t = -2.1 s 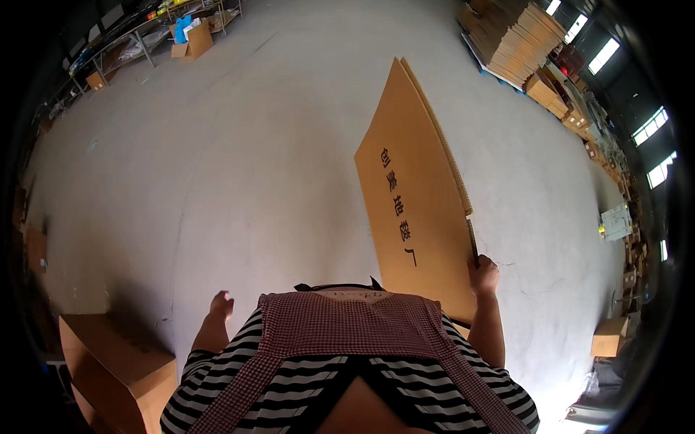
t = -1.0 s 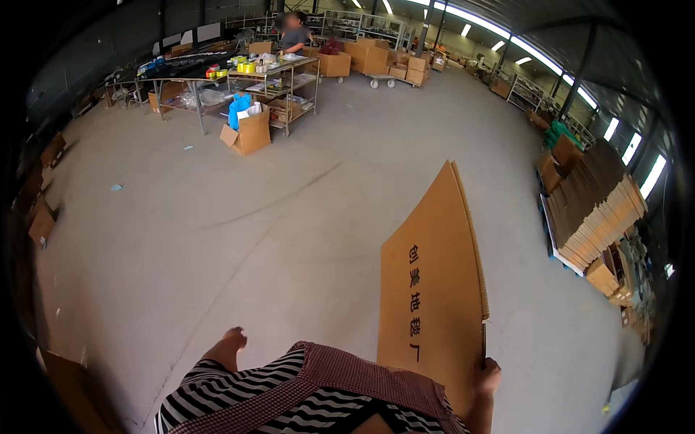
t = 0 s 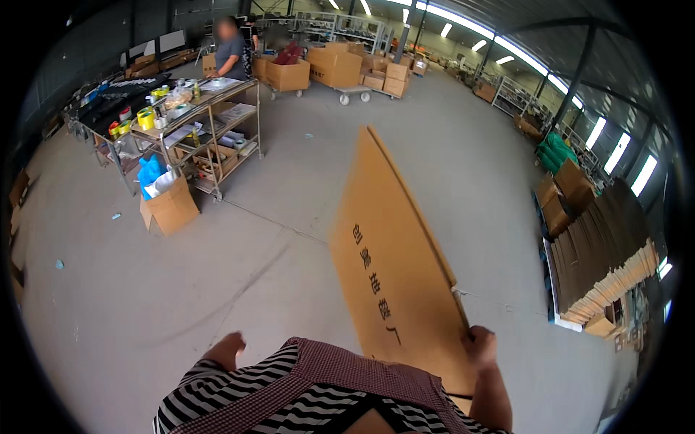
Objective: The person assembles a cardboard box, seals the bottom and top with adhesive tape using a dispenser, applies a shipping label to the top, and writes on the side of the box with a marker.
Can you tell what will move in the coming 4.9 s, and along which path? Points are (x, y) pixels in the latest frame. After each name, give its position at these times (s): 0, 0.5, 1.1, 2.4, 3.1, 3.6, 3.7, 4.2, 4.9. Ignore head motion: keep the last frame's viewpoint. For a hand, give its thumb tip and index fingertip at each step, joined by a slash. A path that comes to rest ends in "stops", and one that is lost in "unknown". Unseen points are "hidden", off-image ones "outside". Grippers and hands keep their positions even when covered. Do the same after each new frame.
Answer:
large brown printed cardboard box: (399, 271) (432, 116) (427, 90) (323, 68) (318, 52) (292, 45) (289, 46) (276, 50) (256, 50)
left hand: (245, 341)/(242, 334) (337, 159)/(335, 167) (364, 72)/(363, 71) (355, 68)/(356, 67) (295, 59)/(295, 57) (275, 60)/(274, 60) (274, 61)/(272, 61) (270, 61)/(268, 60) (260, 51)/(257, 52)
right hand: (463, 337)/(472, 342) (547, 207)/(546, 205) (478, 172)/(472, 177) (362, 68)/(365, 68) (334, 44)/(336, 44) (304, 36)/(304, 34) (298, 39)/(298, 38) (276, 45)/(275, 44) (250, 47)/(250, 48)

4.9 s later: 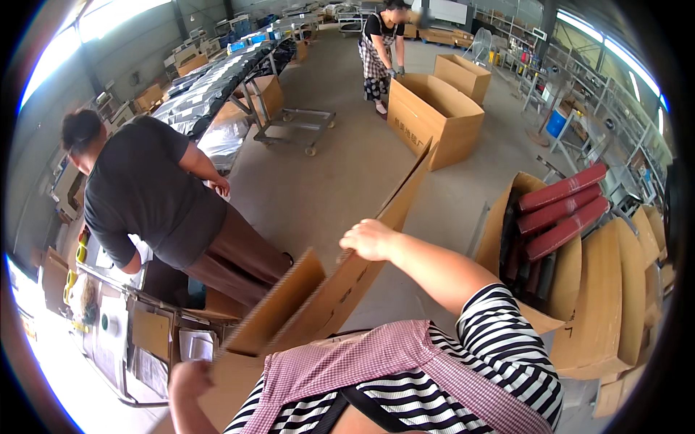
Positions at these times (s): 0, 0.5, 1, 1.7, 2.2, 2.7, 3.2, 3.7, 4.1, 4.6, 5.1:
large brown printed cardboard box: (320, 307) (390, 211) (401, 174) (351, 172) (321, 184) (286, 201) (252, 205) (255, 211) (260, 208) (264, 198) (278, 206)
red tape dispenser with clear tape roll: hidden hidden hidden (154, 191) (154, 191) (154, 191) (154, 191) (155, 193) (168, 173) (255, 128) (262, 134)
left hand: (212, 385)/(209, 371) (310, 323)/(307, 319) (354, 264)/(348, 266) (326, 227)/(325, 227) (294, 275)/(293, 273) (296, 295)/(295, 294) (269, 275)/(267, 273) (278, 252)/(253, 279) (274, 258)/(264, 277) (282, 250)/(284, 277) (303, 287)/(310, 311)
right hand: (354, 244)/(350, 249) (402, 173)/(399, 175) (413, 141)/(410, 143) (379, 129)/(376, 129) (333, 154)/(330, 150) (283, 165)/(280, 162) (250, 163)/(246, 164) (155, 181)/(155, 175) (169, 167)/(167, 173) (246, 127)/(249, 134) (258, 137)/(260, 140)

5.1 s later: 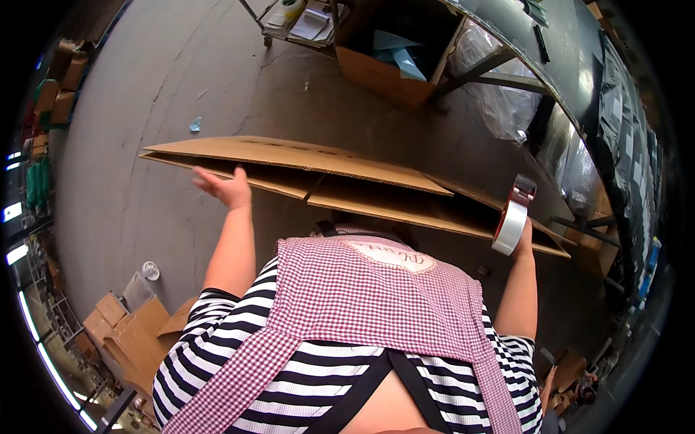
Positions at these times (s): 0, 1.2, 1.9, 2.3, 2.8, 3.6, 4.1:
large brown printed cardboard box: (353, 187) (336, 191) (312, 203) (302, 201) (285, 213) (314, 179) (295, 181)
red tape dispenser with clear tape roll: (514, 217) (503, 148) (492, 259) (480, 271) (458, 274) (362, 250) (362, 211)
left hand: (237, 168)/(194, 171) (165, 203)/(160, 204) (195, 237)/(172, 213) (192, 278)/(179, 263) (181, 262)/(169, 250) (271, 242)/(257, 219) (239, 314)/(253, 297)
right hand: (511, 210)/(505, 209) (504, 156)/(502, 149) (497, 264)/(504, 254) (482, 277)/(493, 264) (444, 269)/(449, 265) (361, 249)/(369, 238) (366, 216)/(366, 205)

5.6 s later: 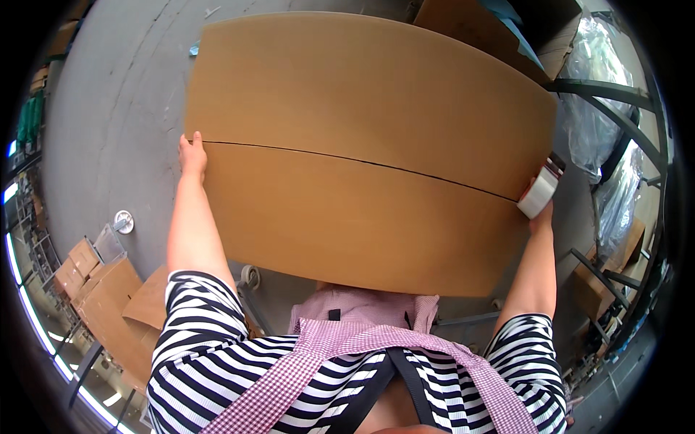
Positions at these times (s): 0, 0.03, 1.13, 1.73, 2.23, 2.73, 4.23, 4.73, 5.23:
large brown printed cardboard box: (364, 161) (365, 163) (378, 148) (387, 152) stops
red tape dispenser with clear tape roll: (541, 188) (543, 193) (329, 157) (330, 159) (273, 145) (269, 147) (502, 201) (561, 214) (566, 219)
left hand: (197, 132)/(185, 134) (198, 134)/(185, 136) (232, 125)/(211, 126) (291, 136)/(303, 139) (210, 116)/(214, 119) (225, 114)/(220, 100) (412, 190)/(410, 150) (426, 186)/(424, 146) (539, 235)/(537, 213)
right hand: (545, 185)/(541, 178) (545, 187)/(538, 179) (350, 170)/(341, 143) (351, 174)/(331, 136) (301, 163)/(271, 125) (299, 162)/(267, 130) (520, 216)/(505, 194) (568, 222)/(562, 209) (569, 233)/(571, 215)

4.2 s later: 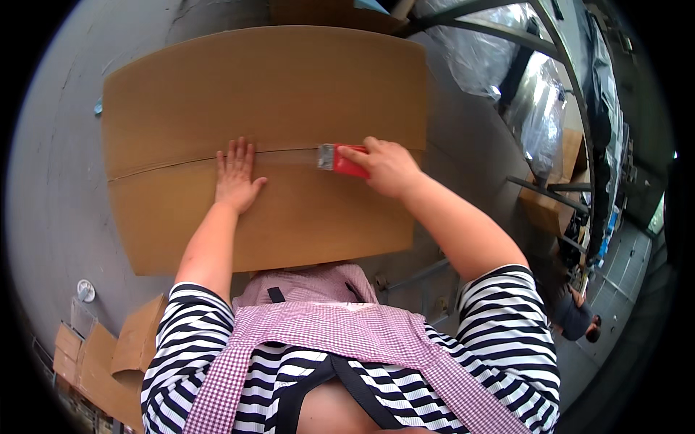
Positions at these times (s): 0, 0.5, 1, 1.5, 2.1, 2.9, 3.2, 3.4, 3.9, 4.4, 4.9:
red tape dispenser with clear tape roll: (344, 159) (448, 149) (456, 153) (460, 190) (262, 243) (288, 232) (322, 235) (418, 225) (423, 207) (446, 230) (263, 156)
left hand: (263, 179)/(249, 144) (271, 171)/(251, 137) (425, 178)/(418, 157) (432, 152)/(436, 165) (198, 223)/(197, 220) (134, 212)/(118, 203) (259, 247)/(244, 211) (252, 242)/(238, 205) (346, 255)/(351, 221) (410, 199)/(422, 209) (194, 140)/(194, 139)
right hand: (372, 167)/(346, 151) (460, 155)/(447, 143) (465, 166)/(461, 146) (469, 210)/(471, 181) (299, 253)/(264, 237) (314, 245)/(287, 224) (353, 249)/(324, 228) (440, 241)/(421, 219) (434, 211)/(419, 201) (457, 249)/(455, 224) (306, 173)/(259, 146)

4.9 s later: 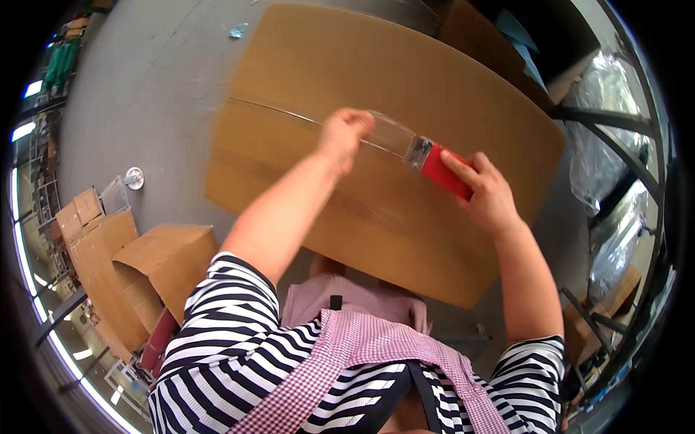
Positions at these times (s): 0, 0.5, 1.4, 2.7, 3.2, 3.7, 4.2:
red tape dispenser with clear tape roll: (440, 166) (494, 122) (518, 140) (544, 263) outside (355, 381) (372, 365)
left hand: (370, 119)/(369, 118) (229, 41)/(227, 43) (439, 123)/(448, 89) (541, 232)/(542, 240) (128, 242)/(132, 238) (151, 168)/(153, 169) (163, 162)/(168, 164)
right hand: (464, 196)/(446, 158) (517, 144)/(500, 110) (538, 166)/(523, 134) (540, 282)/(555, 261) outside (364, 403)/(359, 378) (381, 389)/(374, 362)

